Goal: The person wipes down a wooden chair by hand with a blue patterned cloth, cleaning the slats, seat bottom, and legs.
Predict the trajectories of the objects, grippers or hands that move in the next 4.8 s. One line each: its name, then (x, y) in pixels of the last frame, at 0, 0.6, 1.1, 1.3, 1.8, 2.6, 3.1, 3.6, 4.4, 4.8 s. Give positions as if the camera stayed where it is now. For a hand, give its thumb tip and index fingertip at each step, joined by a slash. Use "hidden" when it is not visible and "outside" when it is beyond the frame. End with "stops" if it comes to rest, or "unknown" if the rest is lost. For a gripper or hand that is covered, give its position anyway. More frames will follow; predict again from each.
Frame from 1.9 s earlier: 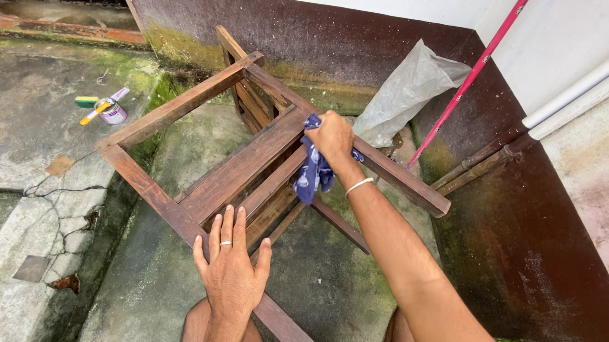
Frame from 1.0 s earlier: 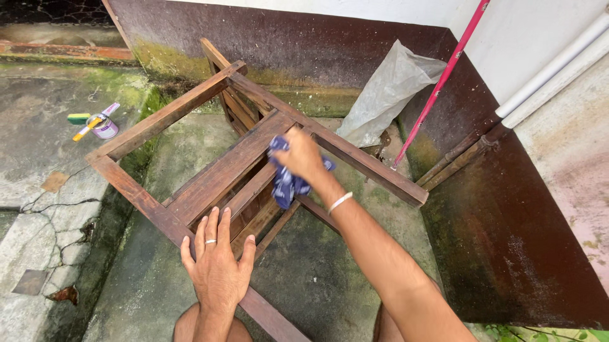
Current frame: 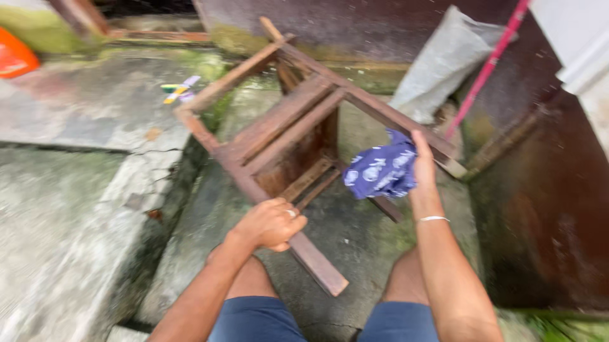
wooden chair: (295, 143) (307, 154) (279, 156) (262, 171) (206, 191) (169, 209) (155, 244) (151, 248) (104, 248) (107, 249)
blue patterned cloth: (383, 171) (407, 175) (390, 167) (376, 173) (254, 204) (72, 330) (77, 336) outside (120, 292) (190, 297)
left hand: (286, 242)/(292, 225) (313, 276)/(306, 266) (326, 290)/(326, 287) (321, 287)/(322, 285) (309, 302)/(311, 300) (285, 321)/(271, 316) outside outside outside outside
right hand: (419, 131)/(403, 133) (441, 133)/(430, 131) (415, 134)/(407, 131) (400, 142)/(394, 135) (248, 166)/(243, 129) outside outside outside (109, 320)/(88, 313) (191, 315)/(177, 320)

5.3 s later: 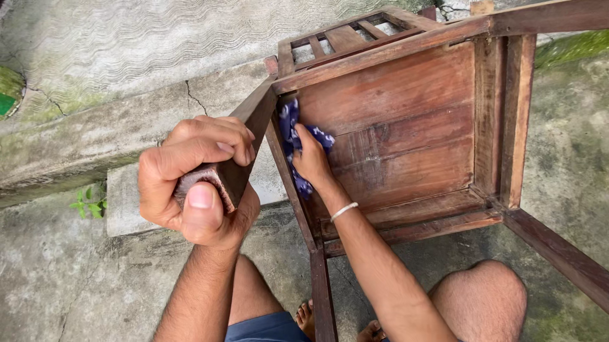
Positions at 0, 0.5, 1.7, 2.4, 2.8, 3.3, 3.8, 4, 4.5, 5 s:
wooden chair: (381, 143) (387, 157) (365, 193) (375, 184) (403, 212) (393, 243) (407, 288) (390, 289) (369, 287) (382, 216)
blue patterned cloth: (297, 143) (312, 159) (294, 138) (288, 133) (303, 190) (287, 164) (274, 143) (268, 172) (220, 236) (297, 248)
left hand: (202, 181)/(211, 153) (196, 185)/(213, 157) (198, 184)/(220, 151) (196, 182)/(215, 151) (162, 194)/(215, 143) (228, 234)/(195, 145) (86, 256)/(194, 139) (78, 234)/(193, 136) outside/(113, 94) (75, 291)/(111, 111)
right hand: (298, 150)/(298, 125) (317, 147)/(314, 142) (276, 129)/(277, 125) (267, 122)/(275, 125) (288, 177)/(297, 172) (268, 189)/(256, 173) (286, 104)/(267, 101) (274, 113)/(255, 110) (218, 272)/(197, 248) (294, 238)/(288, 210)

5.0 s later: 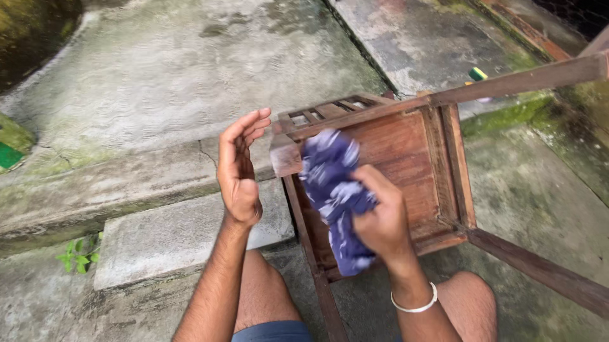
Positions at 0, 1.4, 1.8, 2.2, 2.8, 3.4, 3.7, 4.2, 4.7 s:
wooden chair: (385, 166) (401, 126) (396, 119) (402, 128) (390, 127) (391, 125) (389, 122) (391, 118) (387, 125)
blue patterned cloth: (338, 195) (386, 145) (323, 158) (323, 171) (308, 183) (305, 179) (304, 185) (310, 184) (311, 186)
left hand: (250, 180)/(253, 112) (310, 142)/(292, 140) stops
right hand: (336, 189)/(333, 171) (390, 130)/(402, 125) (300, 167)/(297, 147) (312, 164)/(310, 154) (307, 172)/(304, 177) (290, 162)/(293, 154) (290, 164)/(294, 154) (294, 169)/(296, 155) (296, 172)/(292, 157)

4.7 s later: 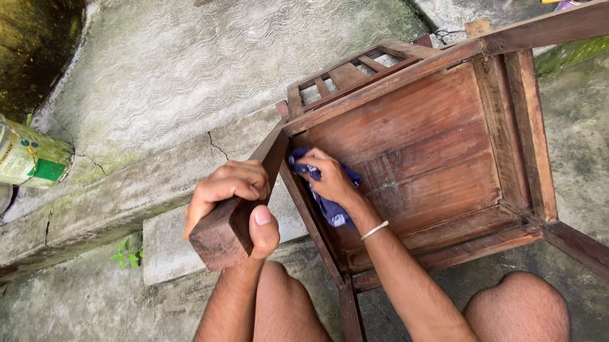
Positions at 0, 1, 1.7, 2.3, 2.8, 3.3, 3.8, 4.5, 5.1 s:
wooden chair: (395, 166) (397, 199) (381, 173) (393, 167) (393, 163) (391, 171) (394, 171) (387, 166) (390, 167)
blue patterned cloth: (325, 188) (352, 205) (408, 152) (477, 101) (467, 126) (409, 117) (437, 124) (419, 150) (450, 121)
left hand: (263, 200)/(244, 189) (266, 197)/(245, 191) (333, 163)/(317, 172) (335, 163)/(319, 172) (332, 164)/(318, 171) (331, 170)/(319, 175) stops
right hand: (305, 171)/(297, 155) (346, 209)/(331, 190) (408, 142)/(413, 132) (455, 99)/(462, 75) (458, 110)/(479, 77) (437, 91)/(439, 84) (448, 95)/(449, 83) (414, 152)/(400, 125) (461, 89)/(469, 76)

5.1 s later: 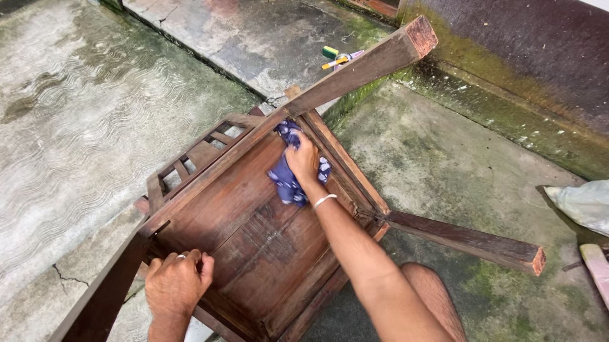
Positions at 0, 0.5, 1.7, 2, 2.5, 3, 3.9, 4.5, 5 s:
wooden chair: (259, 226) (257, 228) (258, 231) (257, 228) (261, 227) (258, 221) (251, 224) (252, 236) (249, 236)
blue patterned cloth: (293, 169) (284, 160) (270, 162) (271, 148) (213, 223) (253, 191) (220, 252) (272, 290) (275, 301)
right hand: (289, 145)/(290, 133) (280, 139)/(289, 126) (279, 147)/(280, 140) (283, 138)/(287, 128) (222, 231)/(207, 226) (231, 207)/(230, 193) (220, 291)/(208, 277) (272, 325)/(261, 320) (276, 331)/(262, 328)

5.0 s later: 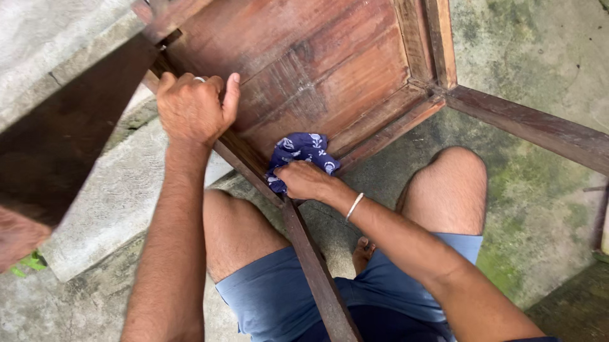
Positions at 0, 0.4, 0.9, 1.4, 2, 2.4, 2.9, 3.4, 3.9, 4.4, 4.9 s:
wooden chair: (290, 71) (297, 73) (292, 75) (293, 74) (301, 68) (298, 68) (296, 67) (302, 64) (300, 67) (303, 61) (303, 59)
blue patterned cloth: (300, 157) (302, 166) (330, 146) (411, 93) (372, 113) (393, 95) (396, 86) (410, 80) (387, 83) (384, 67) (385, 40)
left hand: (237, 74)/(216, 100) (236, 74)/(217, 103) (232, 76)/(215, 100) (227, 89)/(213, 101) (234, 82)/(216, 100) (230, 86)/(217, 99) (224, 90)/(213, 100) (229, 83)/(215, 96) (235, 77)/(218, 93) (237, 82)/(217, 95) (241, 83)/(218, 98)
right hand: (297, 183)/(282, 178) (305, 191)/(286, 182) (331, 174)/(323, 168) (399, 113)/(404, 113) (375, 113)/(374, 106) (354, 128)/(355, 123) (374, 106)/(370, 105) (394, 87)/(400, 82) (390, 73)/(409, 68) (385, 61)/(396, 65) (388, 20)/(392, 24)

